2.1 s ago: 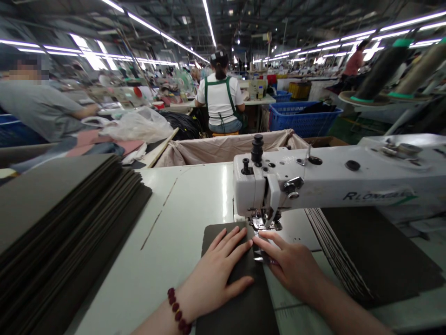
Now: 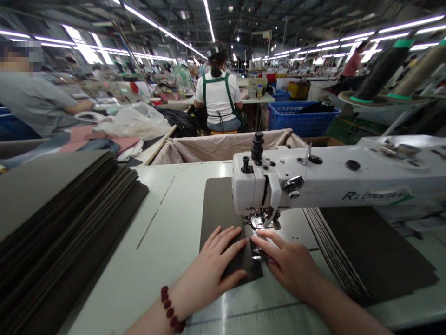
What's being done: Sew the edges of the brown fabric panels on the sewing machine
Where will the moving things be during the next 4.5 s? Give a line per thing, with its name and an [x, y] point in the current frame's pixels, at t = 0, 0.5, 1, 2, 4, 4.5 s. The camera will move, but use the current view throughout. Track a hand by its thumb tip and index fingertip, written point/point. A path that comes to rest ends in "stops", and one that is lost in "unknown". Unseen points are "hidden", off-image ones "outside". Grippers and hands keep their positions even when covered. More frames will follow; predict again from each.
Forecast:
brown fabric panel: [228, 225] [226, 211] [226, 195] [226, 194] outside outside
left hand: [242, 272]/[249, 243] [241, 267]/[247, 239] [241, 255]/[244, 227] [241, 254]/[239, 222] outside outside

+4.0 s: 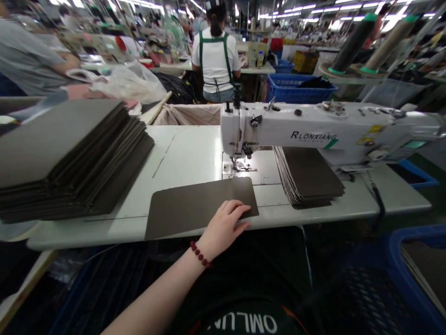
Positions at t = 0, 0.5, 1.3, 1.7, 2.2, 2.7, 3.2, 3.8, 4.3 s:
left hand: [247, 222]/[250, 209] [253, 222]/[253, 224] [252, 219]/[253, 220] [252, 219]/[252, 219] [251, 219]/[252, 219] [251, 219]/[252, 218] [251, 219]/[252, 218] [255, 217]/[257, 219] [255, 216]/[255, 218]

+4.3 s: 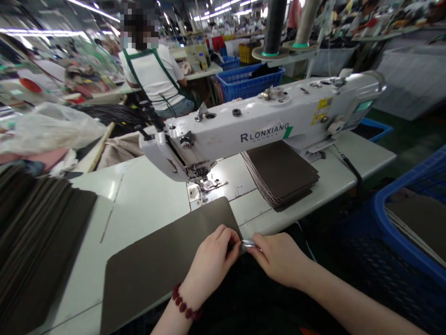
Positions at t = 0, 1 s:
metal thread snips: [250, 244] [259, 230]
left hand: [237, 244]/[237, 247] [219, 263]/[213, 281]
right hand: [251, 248]/[259, 251] [258, 235]/[266, 239]

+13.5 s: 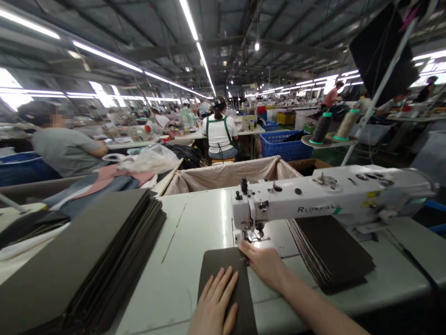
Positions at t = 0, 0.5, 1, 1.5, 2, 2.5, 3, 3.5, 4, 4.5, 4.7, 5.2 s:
brown fabric panel: [225, 302] [226, 285] [228, 271] [238, 295] [238, 294] [237, 290] [237, 292] [236, 288] [235, 278] [233, 264] [233, 256] [230, 237]

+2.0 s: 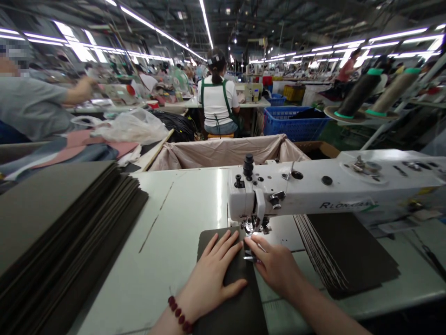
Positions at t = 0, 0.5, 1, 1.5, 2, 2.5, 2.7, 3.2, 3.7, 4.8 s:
brown fabric panel: [229, 296] [229, 293] [228, 294] [227, 290] [226, 278] [225, 260] [225, 250] [223, 226] [221, 209] [222, 200]
right hand: [260, 259]/[246, 239] [261, 260]/[246, 238] [260, 259]/[246, 238] [259, 259]/[246, 239] [259, 259]/[247, 240] [259, 259]/[247, 240] [259, 259]/[247, 240] [260, 259]/[247, 240] [261, 260]/[247, 240] [267, 239]/[266, 241]

